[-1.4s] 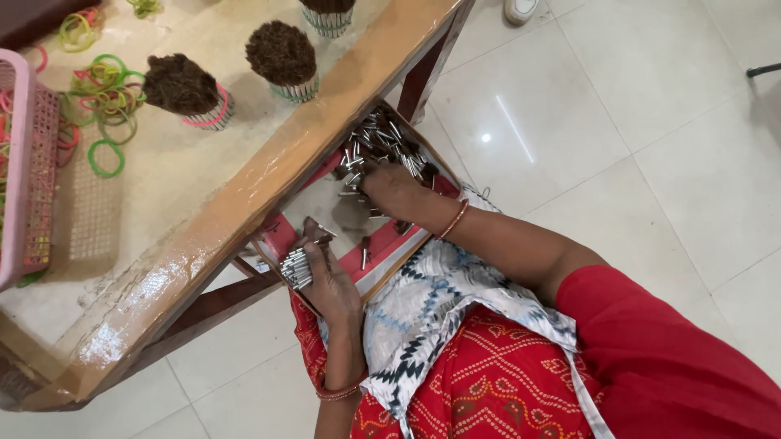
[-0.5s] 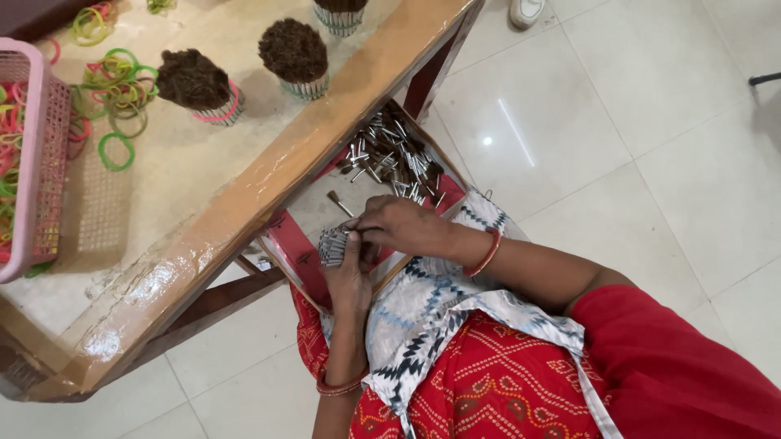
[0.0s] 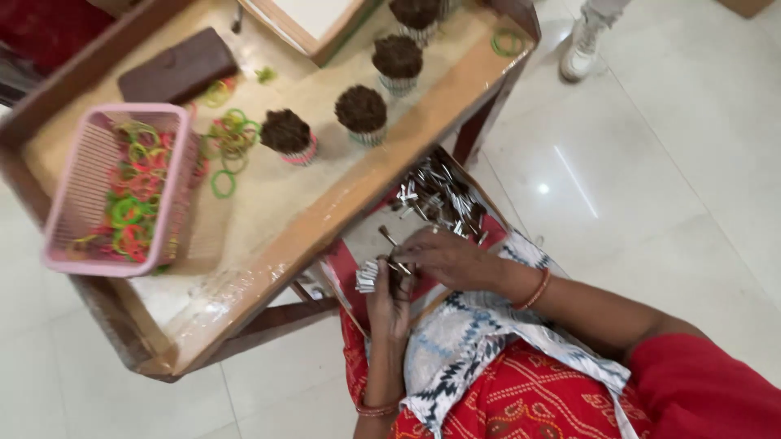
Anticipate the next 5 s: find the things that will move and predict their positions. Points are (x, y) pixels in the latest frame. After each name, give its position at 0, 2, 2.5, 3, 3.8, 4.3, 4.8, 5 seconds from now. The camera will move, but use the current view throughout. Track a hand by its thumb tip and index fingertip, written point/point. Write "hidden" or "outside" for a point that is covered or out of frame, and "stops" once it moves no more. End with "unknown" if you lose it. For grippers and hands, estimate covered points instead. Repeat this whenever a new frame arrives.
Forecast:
bundle of metal-ferrule brush heads: (371, 276) hidden hidden (377, 277) (370, 265) (362, 273) (367, 254) (363, 265)

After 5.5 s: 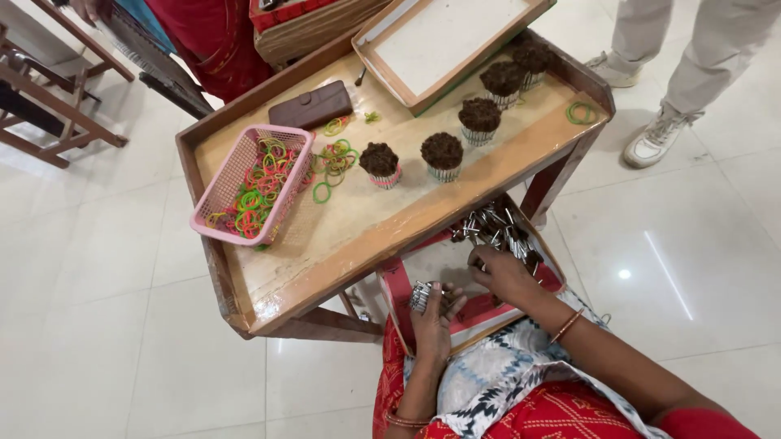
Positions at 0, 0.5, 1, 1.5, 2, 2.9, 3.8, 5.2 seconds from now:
bundle of metal-ferrule brush heads: (423, 298) (431, 301) (441, 296) (463, 312) (479, 312) (476, 317) (461, 306) (457, 298)
left hand: (437, 288)/(444, 287) (442, 291)/(455, 290) (464, 296)/(469, 291) (488, 316)/(492, 318) (504, 320)/(507, 319) (501, 323)/(504, 320) (484, 303)/(479, 296) (474, 296)/(472, 287)
right hand: (472, 272)/(475, 262) (469, 314)/(448, 308) (460, 284)/(458, 278) (527, 242)/(531, 221) (552, 249)/(549, 228) (476, 279)/(481, 274) (483, 297)/(473, 287) (492, 288)/(480, 280)

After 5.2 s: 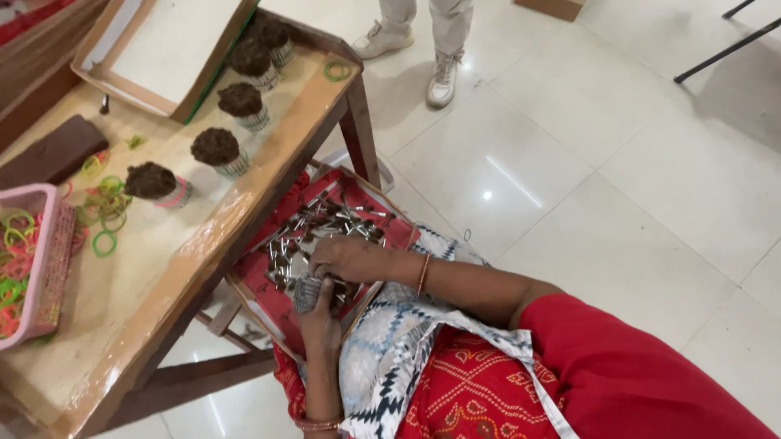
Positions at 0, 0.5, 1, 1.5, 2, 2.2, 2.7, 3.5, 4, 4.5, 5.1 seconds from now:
bundle of metal-ferrule brush heads: (309, 294) (295, 305) (288, 308) (290, 299) (298, 302) (299, 301) (306, 305) (317, 309) (328, 298) (303, 308) (304, 311)
left hand: (322, 284)/(319, 277) (310, 287)/(309, 281) (295, 289)/(297, 282) (304, 286)/(299, 280) (309, 287)/(310, 279) (313, 287)/(313, 278) (342, 298)/(334, 283) (336, 296)/(337, 284) (345, 289)/(350, 285) (315, 291)/(316, 286) (316, 297)/(323, 292)
right hand: (329, 269)/(316, 268) (324, 272)/(303, 252) (335, 301)/(319, 302) (334, 254)/(321, 250) (336, 293)/(317, 286) (329, 300)/(306, 267) (345, 324)/(291, 312) (321, 316)/(279, 288) (310, 266)/(300, 266) (323, 297)/(321, 284) (322, 261)/(330, 265)

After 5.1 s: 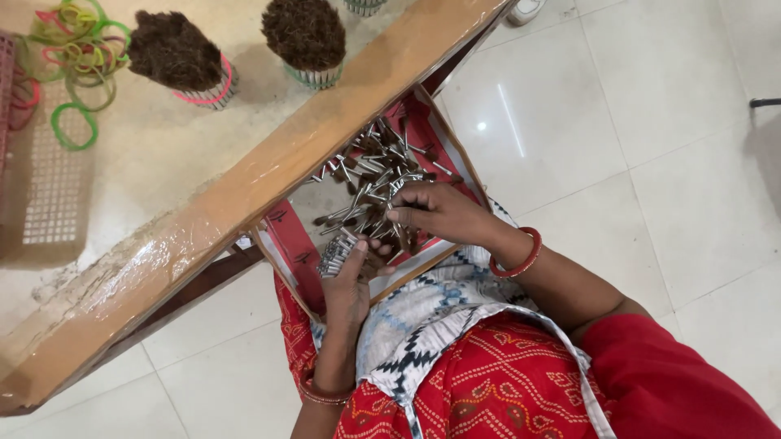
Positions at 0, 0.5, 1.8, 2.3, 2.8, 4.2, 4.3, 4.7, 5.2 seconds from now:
bundle of metal-ferrule brush heads: (340, 255) (347, 249) hidden hidden hidden (382, 243) (381, 248) (390, 250) (368, 234)
right hand: (392, 215)/(394, 219) (403, 273)/(381, 270) (404, 242)/(379, 219) (408, 222)/(394, 210) (407, 279)/(368, 233) (385, 197)/(368, 166) (374, 161)/(367, 148) (321, 173)/(302, 156) (403, 243)/(383, 239)

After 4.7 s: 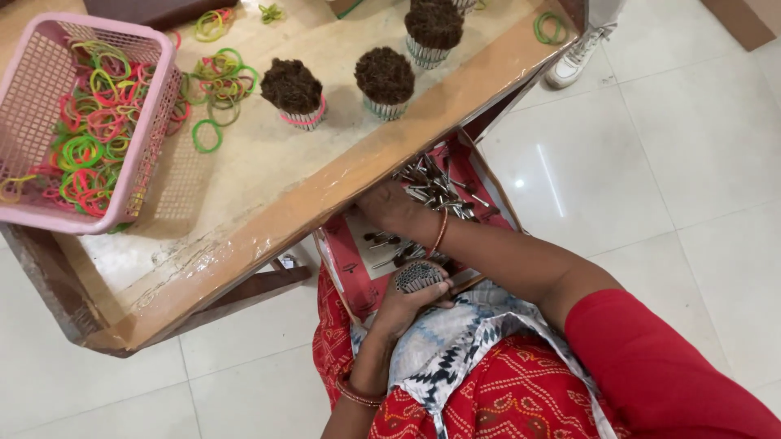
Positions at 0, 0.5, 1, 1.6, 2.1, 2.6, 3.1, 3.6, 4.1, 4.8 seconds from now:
bundle of metal-ferrule brush heads: (420, 278) (401, 262) (414, 275) (414, 270) (411, 274) (374, 257) (386, 276) (396, 276) (361, 272) (365, 264)
left hand: (443, 284)/(443, 273) (411, 260)/(425, 256) (432, 281)/(436, 272) (434, 278)/(436, 267) (430, 275)/(429, 265) (395, 252)/(389, 244) (424, 277)/(423, 259) (429, 284)/(426, 274) (378, 260)/(372, 251) (383, 252)/(381, 247)
right hand: (363, 205)/(349, 188) (433, 270)/(416, 265) (388, 241)/(381, 236) (433, 290)/(412, 238) (419, 239)/(417, 232) (410, 267)/(409, 252) (416, 307)/(379, 261) (393, 211)/(387, 205) (406, 245)/(405, 236) (399, 225)/(395, 214)

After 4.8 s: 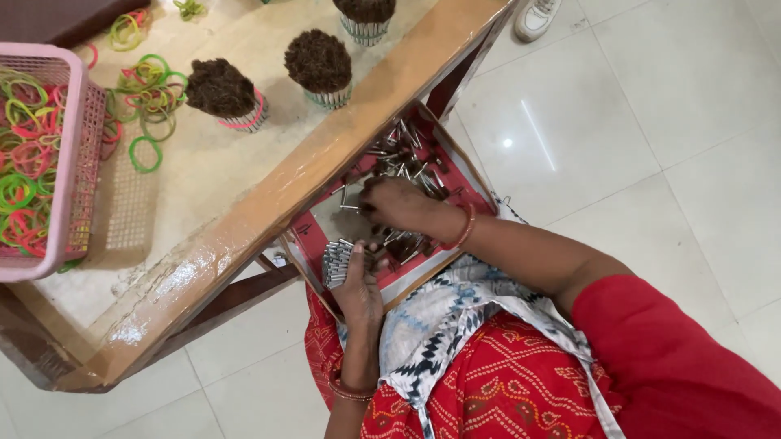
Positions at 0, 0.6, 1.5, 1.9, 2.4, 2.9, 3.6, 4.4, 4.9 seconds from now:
bundle of metal-ferrule brush heads: (342, 262) (346, 255) (349, 263) (362, 262) (375, 260) (356, 257) (351, 257) (380, 256) (382, 253)
left hand: (358, 248)/(356, 243) (362, 246)/(362, 240) (372, 252)/(366, 243) (379, 255)/(373, 242) (399, 261)/(395, 246) (379, 248)/(375, 240) (371, 250)/(363, 240) (399, 266)/(395, 239) (406, 254)/(404, 245)
right hand: (372, 216)/(367, 206) (399, 249)/(395, 242) (378, 225)/(371, 212) (384, 293)/(353, 247) (392, 197)/(362, 183) (393, 227)/(394, 216) (385, 268)/(376, 240) (388, 272)/(353, 231) (376, 188)/(375, 182)

